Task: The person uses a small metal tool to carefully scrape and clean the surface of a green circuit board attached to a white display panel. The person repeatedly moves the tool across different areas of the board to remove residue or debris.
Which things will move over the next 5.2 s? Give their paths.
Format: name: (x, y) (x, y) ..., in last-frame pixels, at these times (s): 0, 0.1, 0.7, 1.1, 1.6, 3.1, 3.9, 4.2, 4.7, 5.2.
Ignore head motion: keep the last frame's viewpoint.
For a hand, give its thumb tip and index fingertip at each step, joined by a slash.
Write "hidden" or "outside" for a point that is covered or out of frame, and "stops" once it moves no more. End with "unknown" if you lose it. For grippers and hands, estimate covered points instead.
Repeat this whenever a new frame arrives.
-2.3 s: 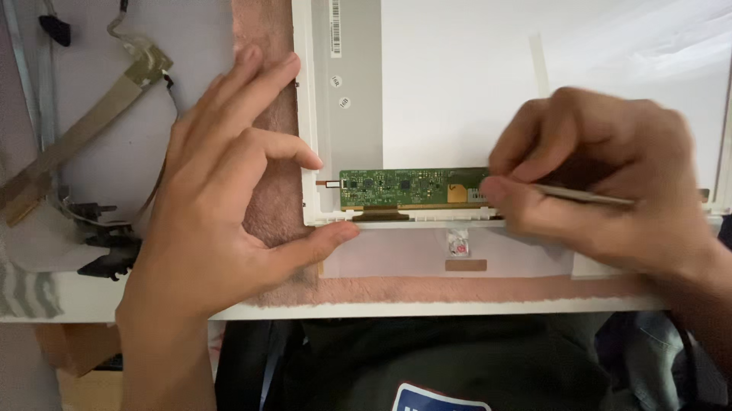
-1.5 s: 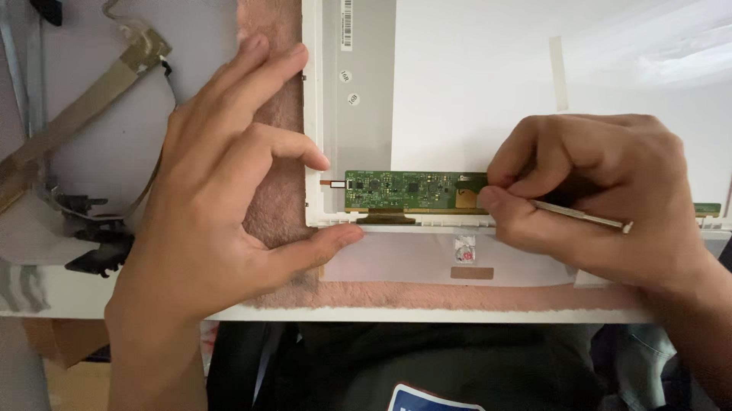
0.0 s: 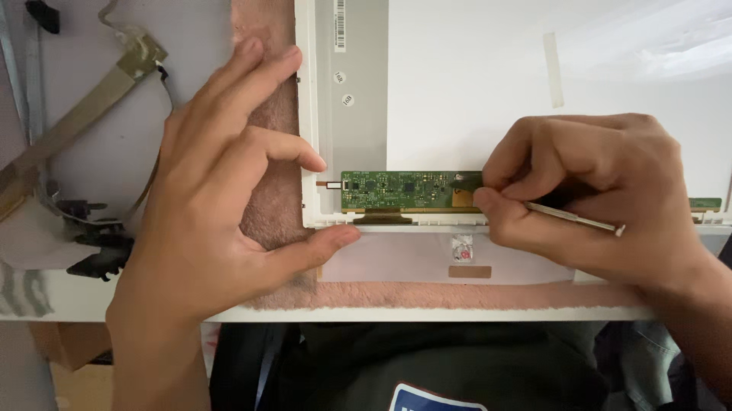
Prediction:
small metal precision screwdriver: (540, 208) (543, 208) (532, 210) (532, 208) (532, 207) (533, 202) (534, 206) (553, 187) (538, 200) (539, 200)
right hand: (477, 193)/(544, 217) (477, 193)/(541, 216) (470, 195)/(534, 215) (474, 197)/(535, 216) (471, 193)/(534, 212) (466, 192)/(533, 219) (467, 191)/(539, 219) (487, 181)/(540, 203) (474, 191)/(537, 209) (473, 189)/(540, 212)

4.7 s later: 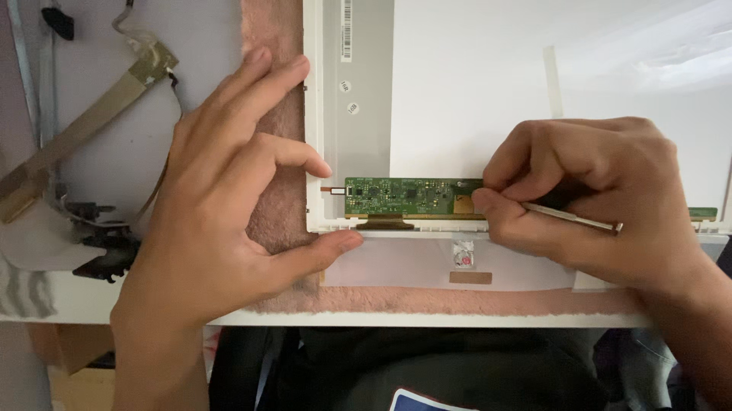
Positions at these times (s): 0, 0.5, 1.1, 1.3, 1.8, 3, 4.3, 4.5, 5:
small metal precision screwdriver: (539, 208) (540, 208) (540, 194) (546, 191) (549, 192) (518, 230) (500, 248) (505, 249) (509, 244)
right hand: (476, 198)/(537, 217) (475, 196)/(541, 220) (475, 184)/(538, 215) (479, 180)/(549, 217) (478, 179)/(543, 219) (473, 186)/(507, 223) (471, 203)/(519, 252) (471, 203)/(520, 249) (476, 198)/(527, 248)

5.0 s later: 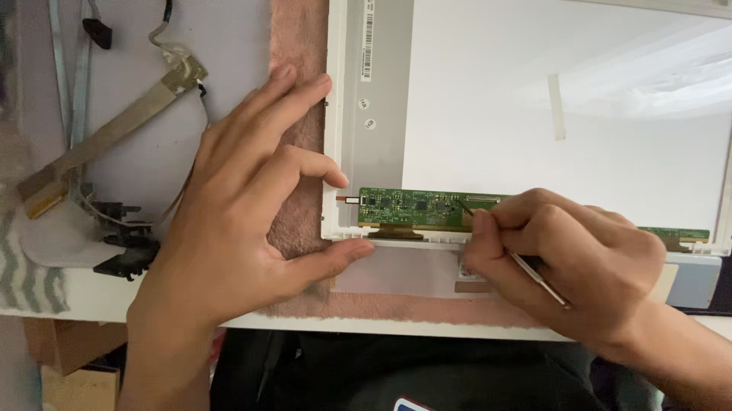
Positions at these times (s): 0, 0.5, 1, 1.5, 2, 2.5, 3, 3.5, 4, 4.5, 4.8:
small metal precision screwdriver: (515, 256) (517, 249) (575, 182) (523, 227) (528, 220) (531, 219) (537, 220) stops
left hand: (372, 244)/(338, 186) (370, 246)/(339, 188) (373, 243)/(359, 183) stops
right hand: (484, 211)/(532, 260) (480, 204)/(520, 249) (519, 169)/(569, 176) (478, 218)/(509, 232) (481, 208)/(529, 234) (482, 204)/(538, 236) (481, 208)/(542, 235) (481, 211)/(543, 236) (482, 209)/(545, 236) (486, 208)/(546, 235) (480, 206)/(537, 232)

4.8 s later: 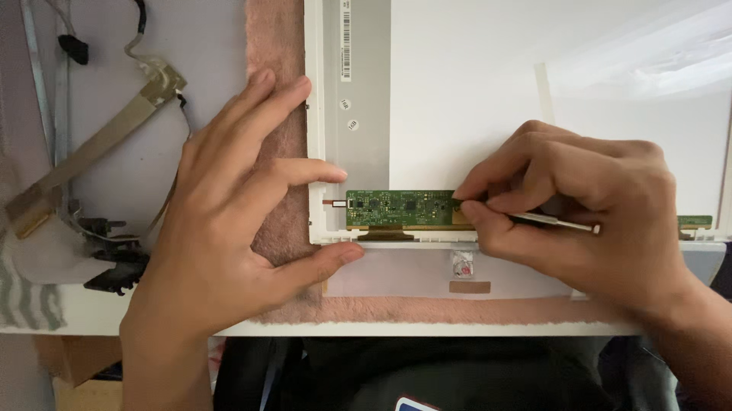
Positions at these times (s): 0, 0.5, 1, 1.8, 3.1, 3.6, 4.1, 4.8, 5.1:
small metal precision screwdriver: (522, 215) (518, 214) (602, 140) (517, 215) (524, 202) (518, 211) stops
right hand: (464, 204)/(521, 228) (464, 205)/(520, 229) (534, 130)/(599, 154) (464, 212)/(514, 231) (468, 202)/(520, 220) (462, 206)/(519, 227) stops

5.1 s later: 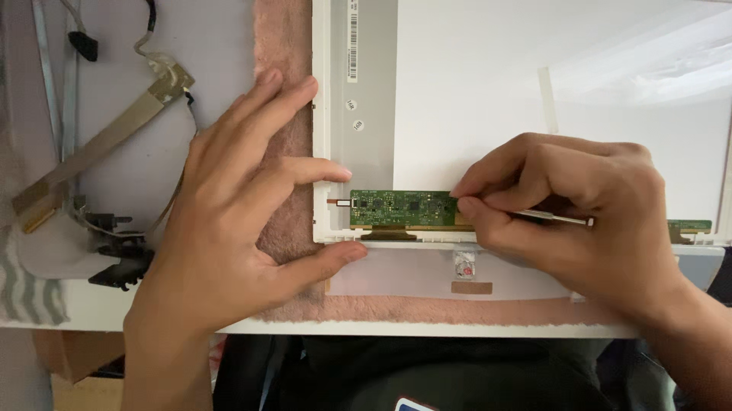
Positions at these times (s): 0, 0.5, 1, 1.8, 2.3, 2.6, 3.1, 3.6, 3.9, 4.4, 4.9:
small metal precision screwdriver: (519, 212) (571, 176) (531, 92) (448, 133) (443, 137) (444, 136) (448, 124) (448, 128) (444, 138) (446, 131) (480, 100)
left hand: (366, 244)/(343, 185) (364, 246)/(342, 185) (355, 256)/(332, 190) (361, 249)/(338, 188) stops
right hand: (466, 208)/(517, 231) (503, 173)/(556, 191) (493, 134)/(496, 106) (423, 166)/(440, 145) (417, 171)/(455, 161) (417, 167)/(458, 162) (415, 163)/(456, 155) (416, 165)/(457, 157) (414, 166)/(459, 159) (411, 169)/(447, 156) (436, 129)/(471, 121)

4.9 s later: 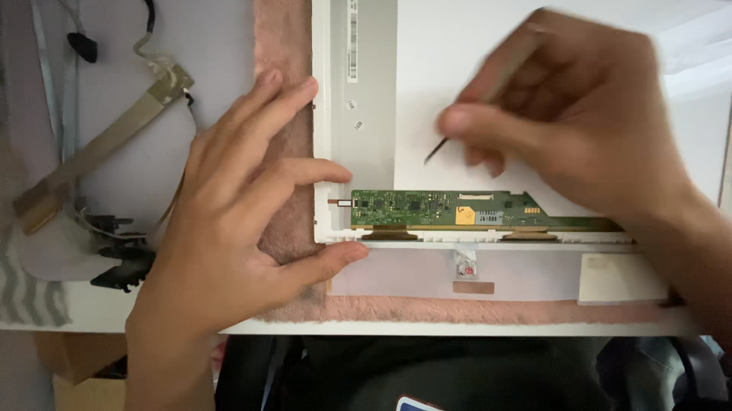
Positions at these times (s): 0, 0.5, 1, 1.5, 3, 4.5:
small metal precision screwdriver: (484, 95) (545, 238) (498, 272) (493, 259) (493, 253) (508, 262)
right hand: (440, 125)/(475, 116) (496, 241)/(508, 214) (456, 247)/(466, 248) (453, 226)/(463, 230) (457, 218)/(465, 224) (467, 226)/(480, 237)

